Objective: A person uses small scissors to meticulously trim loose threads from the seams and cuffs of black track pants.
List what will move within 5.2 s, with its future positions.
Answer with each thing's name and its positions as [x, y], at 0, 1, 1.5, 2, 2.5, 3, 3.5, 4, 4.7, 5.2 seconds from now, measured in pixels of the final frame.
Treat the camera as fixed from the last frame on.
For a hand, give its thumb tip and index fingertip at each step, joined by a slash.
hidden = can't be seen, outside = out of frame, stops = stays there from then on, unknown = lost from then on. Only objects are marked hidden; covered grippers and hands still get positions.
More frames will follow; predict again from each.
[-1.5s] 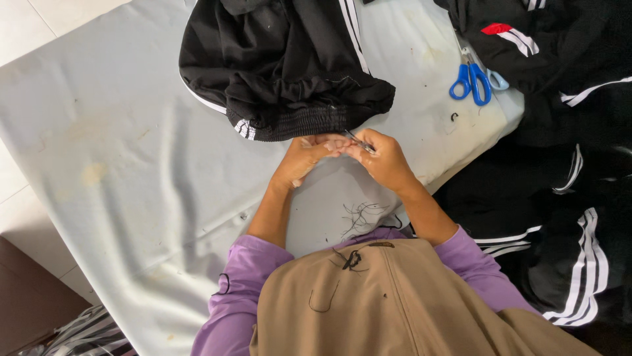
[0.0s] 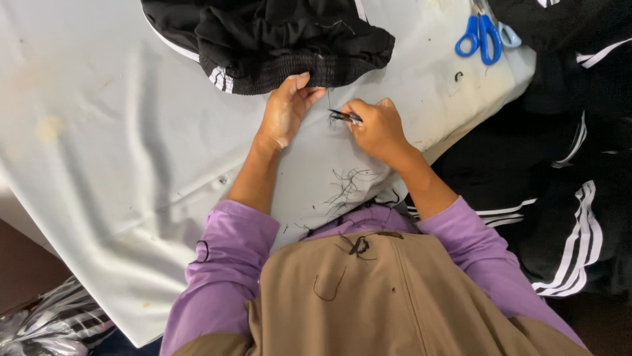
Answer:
black track pants with white stripes: [276, 38] [264, 12] outside outside outside outside outside outside outside outside
small black thread snips: [346, 117] [380, 166] [338, 69] [337, 73] [336, 72] [338, 72] [364, 132] [363, 95] [349, 92] [357, 93]
left hand: [305, 77]/[315, 81] [305, 74]/[314, 70] [310, 74]/[307, 62] [319, 76]/[310, 60] [314, 79]/[305, 62] [315, 80]/[308, 64] [311, 70]/[311, 62] [298, 70]/[311, 69] [319, 86]/[314, 75] [321, 79]/[321, 78]
right hand: [347, 122]/[345, 114] [364, 172]/[359, 166] [321, 67]/[323, 59] [336, 54]/[328, 65] [333, 54]/[329, 65] [332, 56]/[329, 66] [344, 129]/[343, 151] [346, 85]/[344, 82] [344, 80]/[342, 89] [346, 79]/[343, 102]

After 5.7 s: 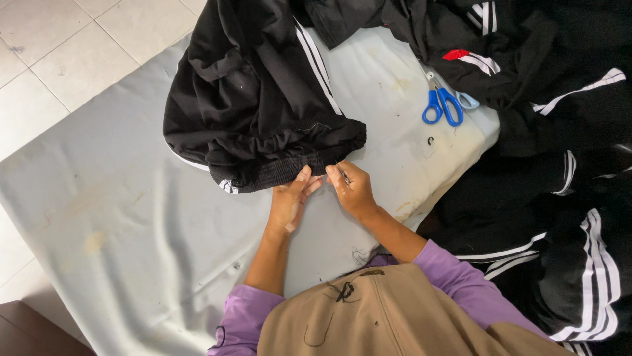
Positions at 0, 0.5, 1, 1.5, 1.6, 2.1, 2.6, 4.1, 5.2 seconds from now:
left hand: [310, 168]/[310, 165] [309, 168]/[310, 165] [309, 167]/[310, 166] [309, 168]/[309, 167] [309, 168]/[309, 167] [309, 168]/[309, 166] [309, 169]/[309, 166] [308, 167]/[310, 165] [327, 191]/[309, 203]
right hand: [331, 166]/[332, 184] [331, 166]/[332, 184] [331, 165]/[332, 184] [330, 166]/[331, 184] [330, 165]/[331, 184] [330, 165]/[331, 184] [331, 165]/[332, 184] [331, 164]/[331, 182] [333, 165]/[327, 154]

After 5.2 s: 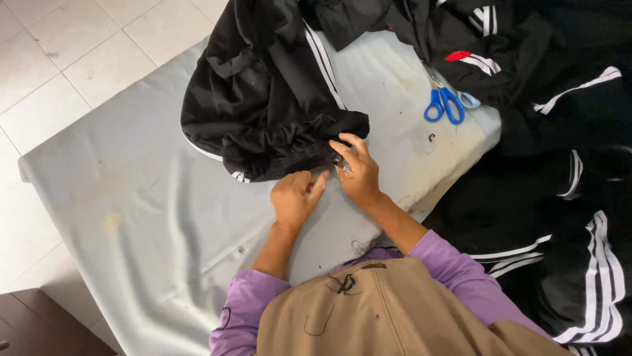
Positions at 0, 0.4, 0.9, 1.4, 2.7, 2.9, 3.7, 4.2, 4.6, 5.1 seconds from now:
black track pants with white stripes: [270, 97] [273, 95] [266, 102] [257, 99] [257, 106] stops
small black thread snips: [342, 163] [341, 155] [339, 137] [337, 156] [330, 154] [327, 160] [324, 188] [323, 165] [319, 163] [311, 166]
left hand: [329, 179]/[312, 190] [304, 162]/[318, 153] [297, 156]/[304, 151] [294, 153]/[301, 147] [299, 156]/[304, 151] [297, 156]/[303, 150] stops
right hand: [336, 155]/[330, 143] [336, 151]/[332, 147] [335, 144]/[336, 148] [320, 153]/[320, 139] [319, 154]/[318, 160] [319, 163]/[318, 167] [312, 202]/[318, 184] [317, 169]/[323, 165] [316, 165]/[320, 162] [302, 169]/[304, 159]

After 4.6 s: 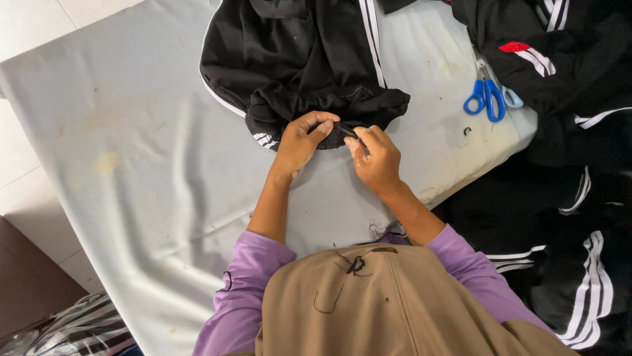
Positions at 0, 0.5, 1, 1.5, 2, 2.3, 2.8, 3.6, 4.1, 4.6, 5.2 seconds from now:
black track pants with white stripes: [296, 63] [297, 58] [305, 56] [306, 52] [297, 62] [297, 64] [296, 63] [297, 62] [296, 64] [305, 49] [301, 55]
small black thread snips: [353, 135] [345, 138] [362, 159] [351, 134] [347, 179] [362, 150] [357, 142] [358, 145] [354, 145] [346, 136] [348, 187]
left hand: [330, 123]/[337, 119] [330, 122]/[339, 117] [327, 122]/[336, 117] [345, 137]/[343, 121] [332, 126]/[337, 119] [328, 123]/[334, 118] stops
right hand: [349, 138]/[354, 135] [333, 140]/[339, 129] [342, 156]/[341, 154] [347, 137]/[349, 136] [344, 190]/[345, 183] [352, 156]/[358, 150] [349, 144]/[356, 143] [347, 149]/[356, 146] [347, 147]/[351, 146] [332, 134]/[337, 126] [339, 194]/[354, 198]

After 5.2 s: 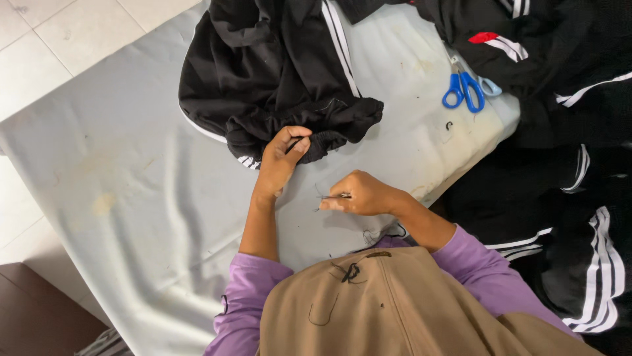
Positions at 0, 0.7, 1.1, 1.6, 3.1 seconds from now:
black track pants with white stripes: [272, 77] [268, 88] [266, 88] [272, 75] [283, 68]
small black thread snips: [337, 197] [327, 151] [331, 175] [328, 155] [328, 143]
right hand: [328, 205]/[344, 207] [327, 148]/[325, 147] [327, 183]/[329, 176] [327, 146]/[319, 146] [325, 147]/[324, 148]

